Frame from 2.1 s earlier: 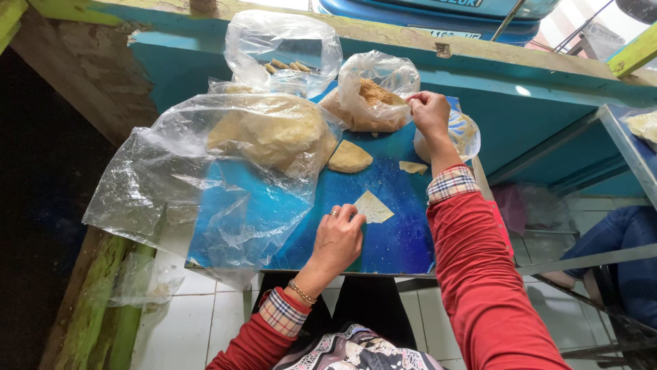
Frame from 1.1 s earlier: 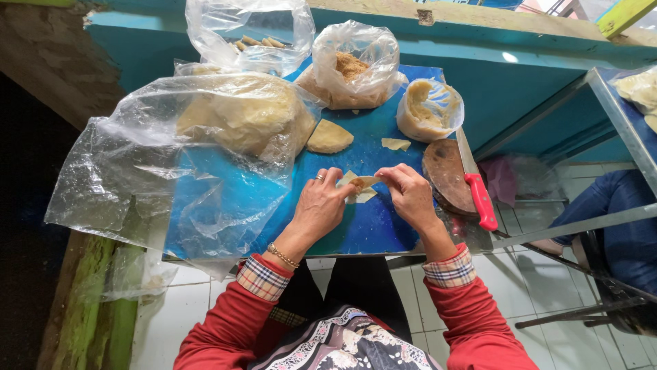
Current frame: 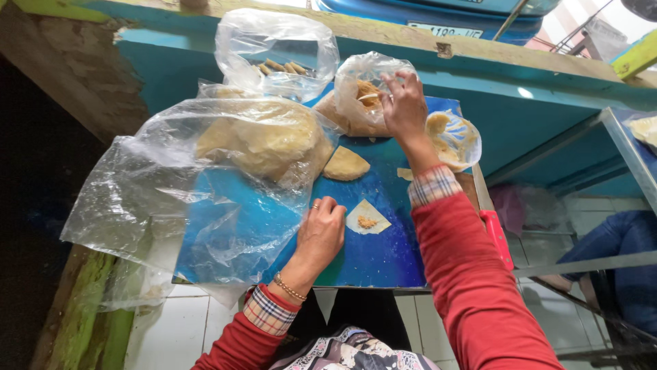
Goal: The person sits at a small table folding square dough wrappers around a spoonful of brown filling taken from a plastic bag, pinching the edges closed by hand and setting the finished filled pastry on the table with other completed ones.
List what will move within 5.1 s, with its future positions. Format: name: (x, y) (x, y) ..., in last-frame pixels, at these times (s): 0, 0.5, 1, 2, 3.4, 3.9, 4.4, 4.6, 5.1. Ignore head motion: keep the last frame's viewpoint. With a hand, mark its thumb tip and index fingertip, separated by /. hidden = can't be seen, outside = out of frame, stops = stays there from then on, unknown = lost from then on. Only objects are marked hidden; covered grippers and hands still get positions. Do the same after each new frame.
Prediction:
small dough wrapper: (366, 219) (366, 219) (367, 217) (364, 209) (364, 205) (360, 202) (373, 143) (368, 97) (292, 71)
left hand: (342, 218)/(342, 215) (351, 215)/(345, 213) (353, 214)/(346, 212) (358, 205)/(358, 205) (360, 200)/(360, 201) (359, 196)/(359, 185) (161, 283)/(144, 280) (161, 272)/(145, 263) (170, 254)/(159, 250)
right hand: (380, 94)/(382, 78) (382, 219)/(387, 216) (379, 214)/(384, 212) (363, 213)/(365, 208) (367, 209)/(369, 202) (361, 220)/(365, 196) (377, 143)/(377, 134) (370, 95)/(369, 89) (295, 72)/(294, 62)

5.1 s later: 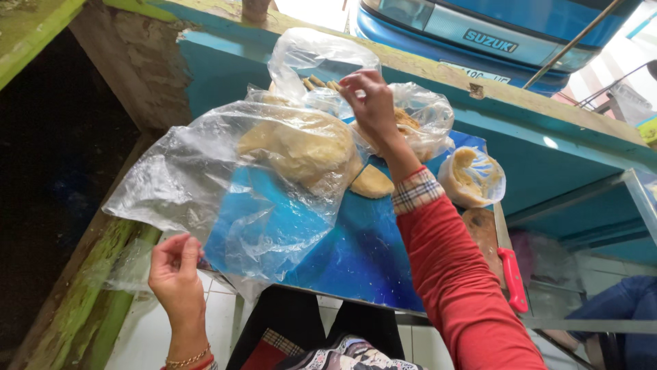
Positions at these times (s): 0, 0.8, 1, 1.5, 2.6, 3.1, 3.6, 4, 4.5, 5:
large clear plastic bag of dough sheets: (238, 185) (254, 188) (260, 184) (254, 179) (265, 178) (266, 177) (274, 174) (280, 171) (286, 174) (271, 193)
folded bunch of dough sheets: hidden hidden hidden hidden (267, 148) (269, 140) (284, 171) (282, 249) (291, 281) (407, 361)
stack of round dough sheets: (310, 147) (310, 147) (310, 147) (310, 147) (317, 148) (321, 152) (319, 158) (321, 150) (326, 155) (314, 165)
left hand: (195, 238)/(185, 233) (264, 208)/(262, 207) (294, 170)/(297, 151) (328, 154)/(322, 136) (293, 144)/(293, 135) (282, 132)/(288, 121) (275, 176)/(265, 162) (264, 270)/(251, 256) (279, 274)/(282, 266) (408, 358)/(398, 344)
right hand: (339, 88)/(339, 80) (312, 274)/(315, 273) (304, 268)/(303, 264) (286, 305)/(288, 288) (329, 269)/(328, 257) (282, 209)/(276, 192) (278, 191)/(277, 166) (296, 179)/(298, 153) (315, 192)/(290, 156) (390, 366)/(388, 322)

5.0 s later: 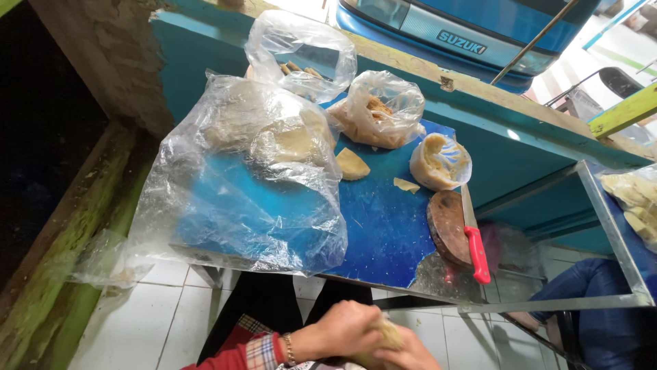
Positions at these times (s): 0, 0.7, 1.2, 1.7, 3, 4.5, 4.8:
large clear plastic bag of dough sheets: (246, 177) (246, 177) (244, 176) (250, 170) (237, 163) (227, 165) (227, 165)
stack of round dough sheets: (289, 146) (289, 146) (289, 146) (294, 137) (285, 132) stops
small dough wrapper: hidden hidden hidden hidden hidden (366, 221) (416, 204)
left hand: (382, 335)/(373, 323) (271, 289)/(266, 282) (286, 176)/(282, 156) (309, 163)/(303, 129) (308, 219)/(298, 199) (356, 221)/(351, 218) (356, 231)/(349, 211)
right hand: (365, 345)/(364, 304) (406, 339)/(411, 319) (431, 334)/(437, 323) (466, 326)/(471, 319) (349, 164)/(351, 161) (376, 205)/(370, 210) (425, 209)/(420, 208)

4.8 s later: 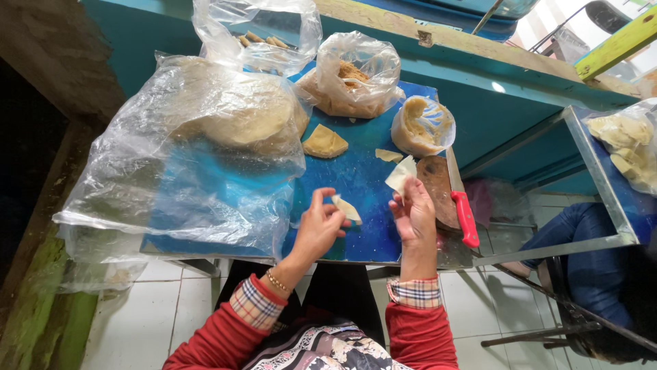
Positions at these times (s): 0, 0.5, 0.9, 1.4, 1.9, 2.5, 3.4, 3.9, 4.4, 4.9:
small dough wrapper: (347, 210) (340, 225) (333, 232) (342, 228) (335, 234) (334, 232) (350, 214) (353, 214) stops
small dough wrapper: (401, 175) (379, 197) (333, 212) (360, 175) (345, 178) (346, 199) stops
left hand: (341, 210)/(333, 191) (345, 253)/(348, 238) (319, 229)/(323, 217) (324, 229)/(320, 228) (324, 225)/(324, 219) (324, 239)/(318, 234) (341, 201)/(337, 197) (335, 205)/(332, 206) (339, 207)/(342, 201) (336, 214)/(340, 208)
right hand: (411, 178)/(406, 178) (384, 195)/(385, 184) (347, 223)/(336, 206) (368, 182)/(369, 177) (355, 176)/(356, 172) (366, 214)/(351, 203) (354, 213)/(361, 202) (423, 145)/(431, 133) (425, 142)/(427, 129) (377, 207)/(347, 188)

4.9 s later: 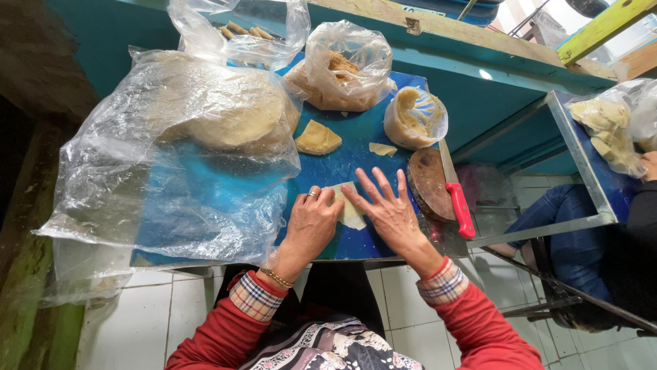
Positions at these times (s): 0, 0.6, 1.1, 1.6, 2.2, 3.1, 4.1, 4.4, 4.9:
small plastic spoon: hidden hidden (346, 76) (357, 78) (359, 167) (370, 190) (349, 72) stops
left hand: (332, 212)/(335, 205) (333, 211)/(336, 207) (333, 218)/(338, 213) (335, 218)/(338, 211) (329, 201)/(331, 191) (325, 205)/(329, 197) (330, 208)/(324, 203) (334, 206)/(329, 204) (337, 215)/(336, 207)
right hand: (372, 203)/(342, 184) (390, 149)/(410, 121) (353, 74)/(352, 71) (369, 64)/(365, 68) (380, 165)/(378, 164) (390, 190)/(387, 188) (367, 204)/(371, 205) (358, 223)/(363, 221) (342, 222)/(353, 205)

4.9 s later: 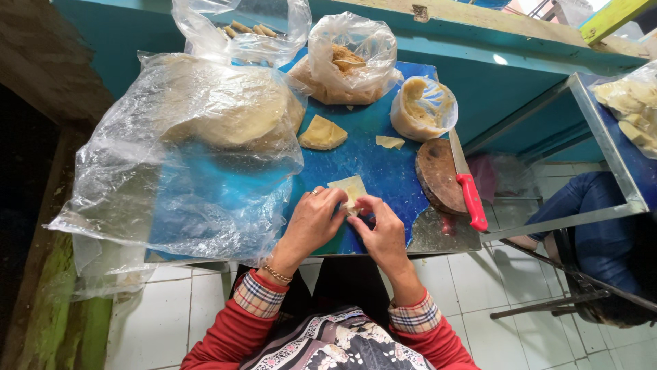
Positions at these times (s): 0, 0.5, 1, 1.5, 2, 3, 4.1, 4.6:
small dough wrapper: (350, 207) (345, 207) (351, 216) (352, 219) (354, 223) (351, 214) hidden hidden
left hand: (344, 209)/(343, 202) (335, 202)/(341, 200) (348, 230)/(348, 227) (346, 218)/(343, 216) (352, 227)/(343, 227) (349, 217)/(344, 214) (348, 211)/(345, 199) (341, 206)/(340, 200)
right hand: (349, 217)/(360, 200) (352, 216)/(348, 206) (353, 231)/(358, 226) (354, 231)/(355, 225) (360, 231)/(362, 227) (349, 230)/(355, 208) (338, 47)/(345, 46) (369, 49)/(368, 53)

